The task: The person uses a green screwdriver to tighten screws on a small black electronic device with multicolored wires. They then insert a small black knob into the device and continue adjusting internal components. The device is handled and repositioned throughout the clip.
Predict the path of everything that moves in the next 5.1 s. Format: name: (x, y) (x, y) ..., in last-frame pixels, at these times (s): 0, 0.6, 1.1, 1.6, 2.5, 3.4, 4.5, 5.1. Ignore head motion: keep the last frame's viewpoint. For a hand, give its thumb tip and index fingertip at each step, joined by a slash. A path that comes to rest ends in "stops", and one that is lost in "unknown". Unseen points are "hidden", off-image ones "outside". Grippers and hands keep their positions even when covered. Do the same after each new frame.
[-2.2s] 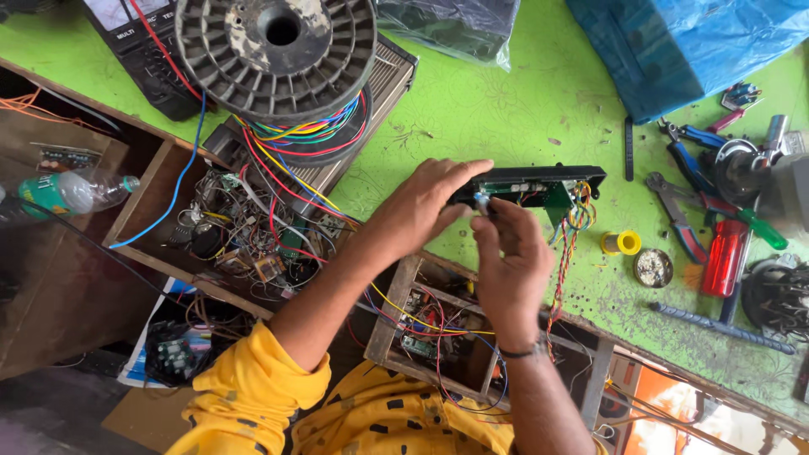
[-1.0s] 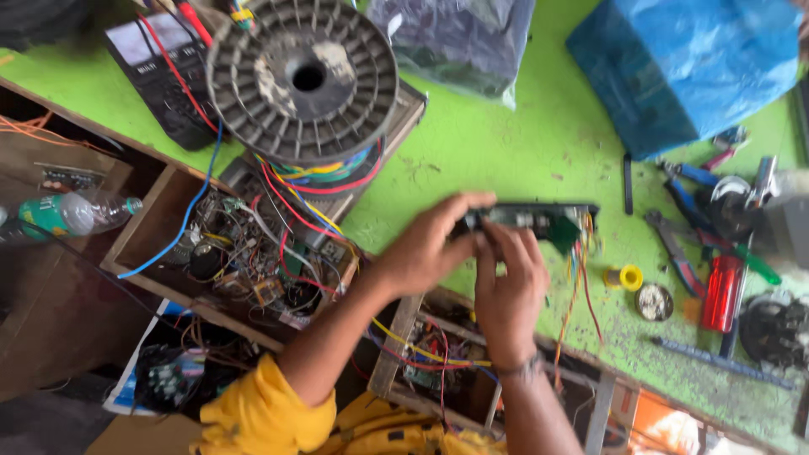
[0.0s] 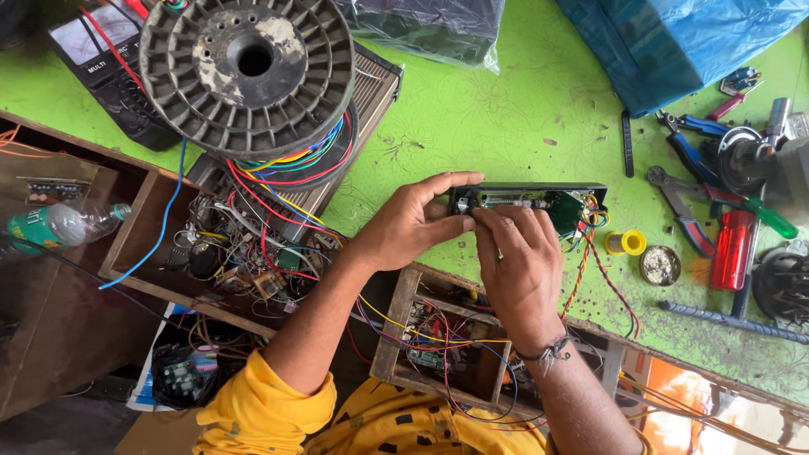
black electronic panel with multicolored wires: (528, 202) (525, 206) (528, 204) (505, 206) (494, 204) (489, 208) (525, 205) (526, 205)
green-handled screwdriver: (758, 210) (758, 210) (758, 210) (758, 210) (758, 210) (758, 210) hidden (544, 234)
left hand: (470, 225)/(481, 179) (470, 224)/(482, 181) (474, 221)/(484, 177) (483, 219)/(490, 174) (488, 215)/(489, 173) (476, 216)/(479, 191) (481, 218)/(488, 192) (485, 221)/(498, 207)
right hand: (479, 229)/(480, 211) (788, 156)/(771, 158) (607, 115)/(614, 113) (501, 200)/(501, 185) (489, 203)/(473, 188) (477, 209)/(465, 190) (795, 296)/outside (552, 242)/(576, 226)

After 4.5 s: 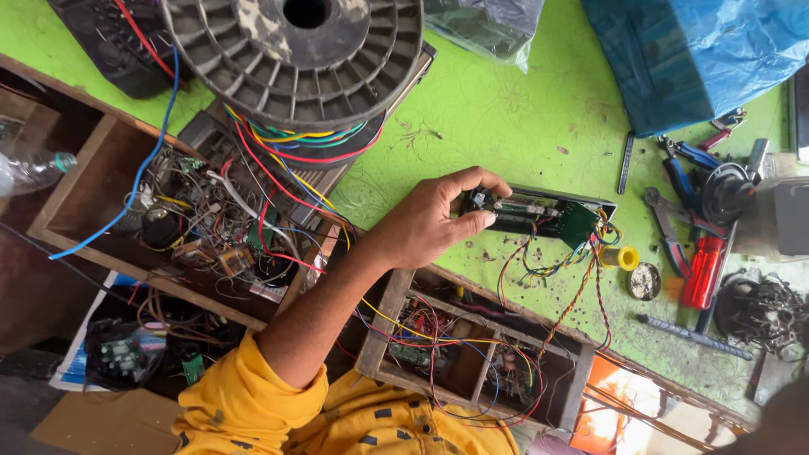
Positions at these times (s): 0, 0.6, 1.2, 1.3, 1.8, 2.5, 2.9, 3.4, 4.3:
green-handled screwdriver: hidden (564, 247) (552, 245) (535, 244) (534, 245) (525, 242) (522, 239) (515, 239) (526, 241)
left hand: (492, 221)/(502, 196) (495, 225)/(507, 212) (496, 224)/(504, 210) (496, 221)/(505, 204) (496, 220)/(495, 173) stops
right hand: (768, 326)/(792, 325) (566, 255)/(592, 242) (552, 252)/(574, 235) (544, 262)/(558, 242) (537, 258)/(575, 250) (532, 259)/(574, 231) (531, 258)/(574, 246) (527, 259)/(566, 231) (525, 258)/(564, 249)

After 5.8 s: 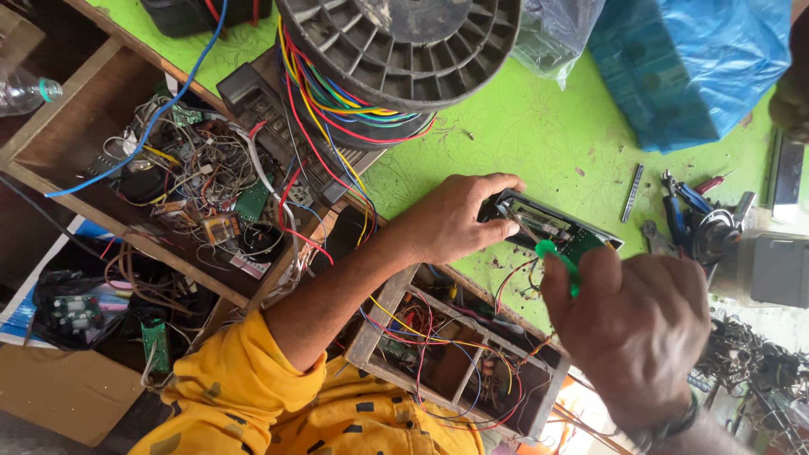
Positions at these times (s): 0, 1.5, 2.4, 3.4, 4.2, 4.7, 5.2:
green-handled screwdriver: (549, 253) (664, 193) (593, 332) (573, 308) (514, 229) (610, 273) (590, 265)
left hand: (515, 229)/(518, 187) (497, 208)/(515, 206) (492, 220)/(492, 206) (493, 232)/(500, 198) (483, 211)/(480, 216) (478, 220)/(478, 217) (478, 223)/(480, 218)
right hand: (545, 268)/(588, 286) (655, 192)/(658, 197) (567, 303)/(565, 297) (550, 274)/(551, 266) (488, 229)/(501, 210) (644, 282)/(671, 280) (612, 276)/(628, 271)

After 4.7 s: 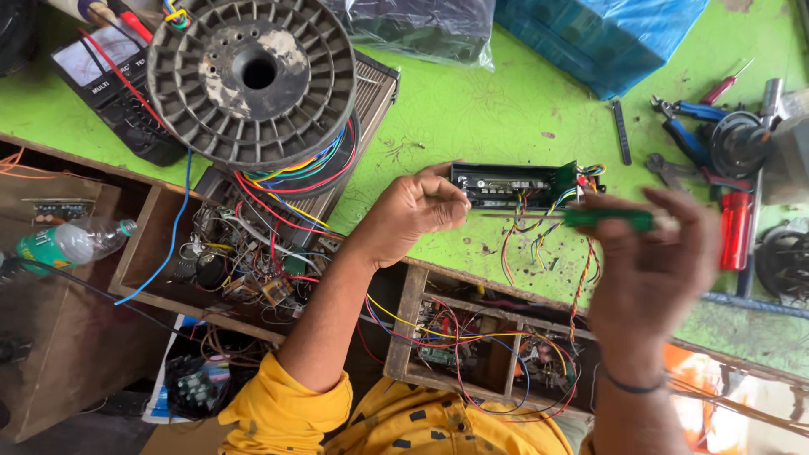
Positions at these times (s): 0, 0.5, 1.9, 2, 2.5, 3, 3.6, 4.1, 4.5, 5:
black electronic panel with multicolored wires: (522, 186) (523, 189) (518, 185) (519, 184) (519, 184) (524, 185) (518, 185) (512, 179) stops
green-handled screwdriver: (584, 219) (562, 218) (558, 205) (557, 205) (579, 207) (549, 199) (528, 190) (507, 187) (498, 181) (519, 174)
left hand: (461, 211)/(463, 207) (463, 213)/(466, 208) (461, 207)/(465, 206) (461, 206)/(465, 206) (460, 215)/(449, 198) (478, 215)/(460, 152) (477, 215)/(464, 153) (481, 212)/(466, 152) stops
right hand: (618, 217)/(651, 205) (585, 221)/(604, 211) (556, 203)/(588, 181) (554, 203)/(585, 180) (581, 207)/(618, 181) (541, 201)/(571, 171) (516, 195)/(537, 165) (488, 195)/(538, 182) (487, 183)/(542, 168) (494, 179)/(550, 169)

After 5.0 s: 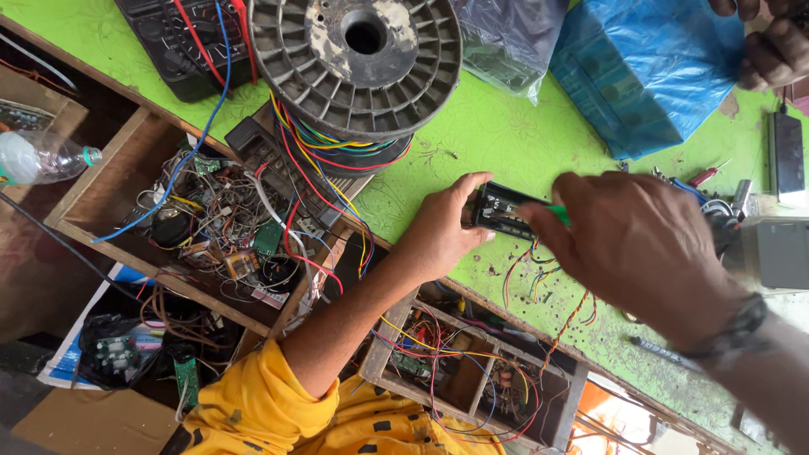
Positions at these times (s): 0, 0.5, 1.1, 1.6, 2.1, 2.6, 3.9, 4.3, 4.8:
black electronic panel with multicolored wires: (521, 212) (517, 213) (519, 214) (516, 215) (520, 216) (520, 219) (534, 239) (526, 232) (512, 226)
green-handled screwdriver: (554, 212) (549, 217) (545, 217) (548, 217) (542, 214) (540, 227) (640, 236) (695, 247) (687, 234)
small black and silver knob: (489, 206) (489, 208) (489, 207) (488, 208) (488, 208) (485, 210) (480, 220) (461, 217) (453, 214)
left hand: (491, 235)/(490, 177) (491, 235)/(488, 178) (489, 238)/(488, 179) (489, 239)/(489, 178) (488, 239)/(489, 179) (489, 241)/(490, 179) (482, 254)/(486, 195) (468, 252)/(466, 191) (459, 248)/(455, 186)
right hand: (532, 211)/(581, 214) (530, 208)/(584, 209) (531, 225)/(587, 226) (529, 223)/(582, 215) (532, 218)/(582, 214) (531, 235)/(585, 235) (663, 243)/(681, 262) (721, 244)/(712, 268) (709, 217)/(713, 249)

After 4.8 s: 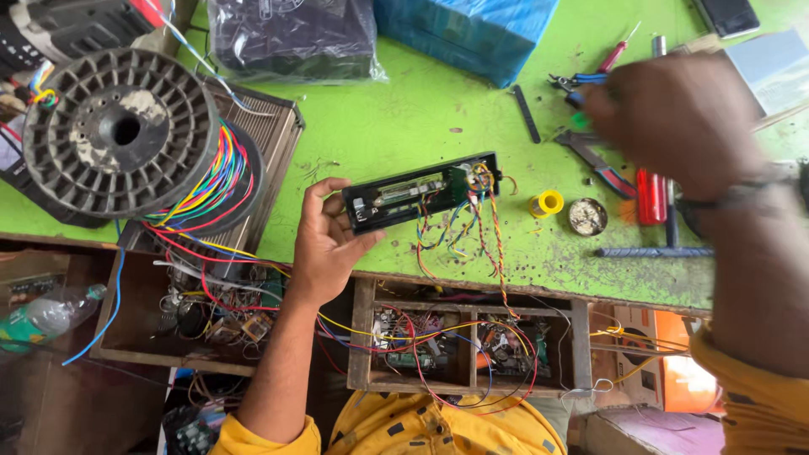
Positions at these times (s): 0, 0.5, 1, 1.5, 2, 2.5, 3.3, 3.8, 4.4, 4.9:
black electronic panel with multicolored wires: (421, 192) (427, 191) (460, 212) (447, 214) (452, 219) (455, 222) (452, 205) (435, 224) (434, 231) (441, 223)
green-handled screwdriver: (582, 120) (587, 107) (571, 104) stops
left hand: (381, 235)/(349, 183) (383, 232)/(351, 184) (403, 248)/(390, 191) (379, 199)/(381, 185) (387, 206)/(385, 185) (393, 209)/(388, 190) (456, 292)/(427, 235) (469, 316)/(458, 247) (454, 264)/(435, 268) (435, 285)/(442, 268)
right hand: (586, 94)/(618, 121) (602, 118)/(653, 94) (521, 231)/(541, 177) (488, 272)/(523, 199) (544, 236)/(522, 208) (538, 238)/(521, 209) (535, 229)/(511, 206) (521, 239)/(499, 220) (513, 256)/(504, 222) (520, 255)/(511, 223)

